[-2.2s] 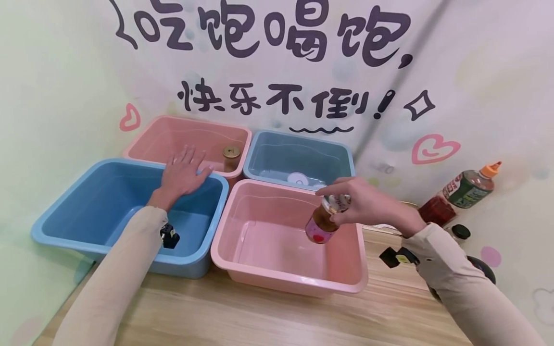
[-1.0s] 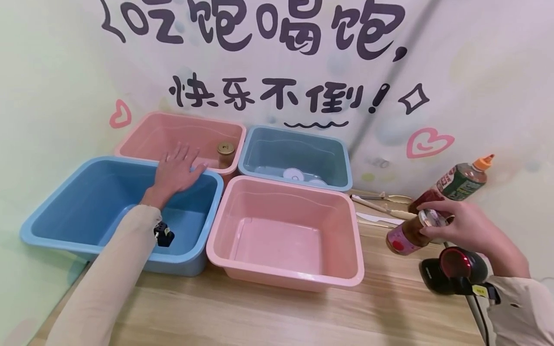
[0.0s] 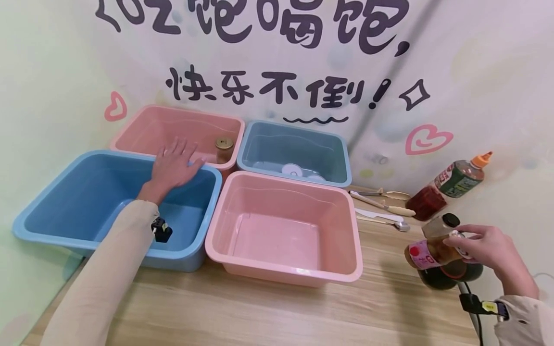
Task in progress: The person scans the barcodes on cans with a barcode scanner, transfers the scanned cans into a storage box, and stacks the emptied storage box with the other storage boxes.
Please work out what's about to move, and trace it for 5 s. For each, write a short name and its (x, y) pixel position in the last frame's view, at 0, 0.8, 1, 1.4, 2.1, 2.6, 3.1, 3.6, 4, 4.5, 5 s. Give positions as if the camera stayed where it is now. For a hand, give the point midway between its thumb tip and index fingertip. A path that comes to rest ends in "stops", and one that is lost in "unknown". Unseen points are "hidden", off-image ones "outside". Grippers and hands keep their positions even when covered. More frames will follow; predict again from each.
brown jar with pink label: (434, 251) (432, 249) (431, 249) (424, 251) (428, 254) (428, 256) (429, 255) (422, 227) (395, 194) (343, 158) (289, 139)

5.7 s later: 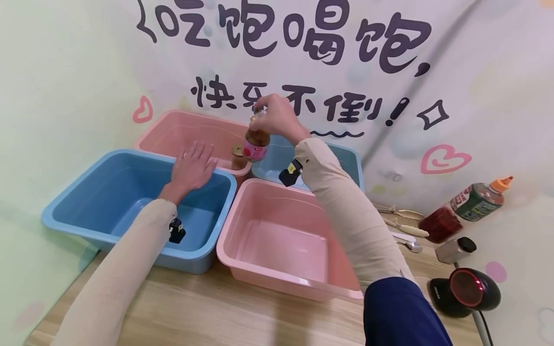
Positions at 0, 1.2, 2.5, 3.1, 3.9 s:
brown jar with pink label: (257, 138) (235, 158) (231, 163) (230, 167) (229, 167)
right hand: (251, 118) (226, 154) (225, 160) (226, 167) (225, 158)

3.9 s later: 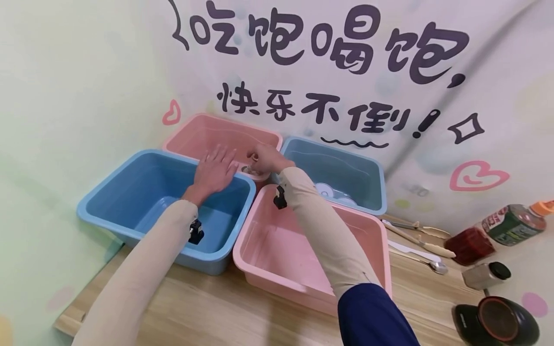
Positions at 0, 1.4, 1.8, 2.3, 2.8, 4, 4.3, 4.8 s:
empty pink plastic storage box: (310, 250) (310, 250) (310, 250) (310, 250) (310, 250) (324, 255) (332, 259) (334, 261)
right hand: (247, 162) (373, 208) (391, 237) (385, 253) (384, 253) (399, 259) (408, 262) (409, 263)

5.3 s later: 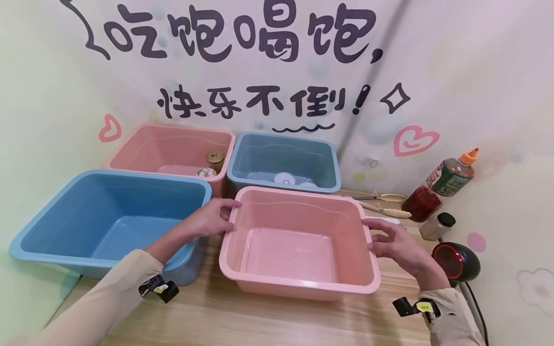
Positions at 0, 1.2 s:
empty pink plastic storage box: (299, 245) (274, 192)
left hand: (239, 216) (197, 149)
right hand: (362, 233) (383, 176)

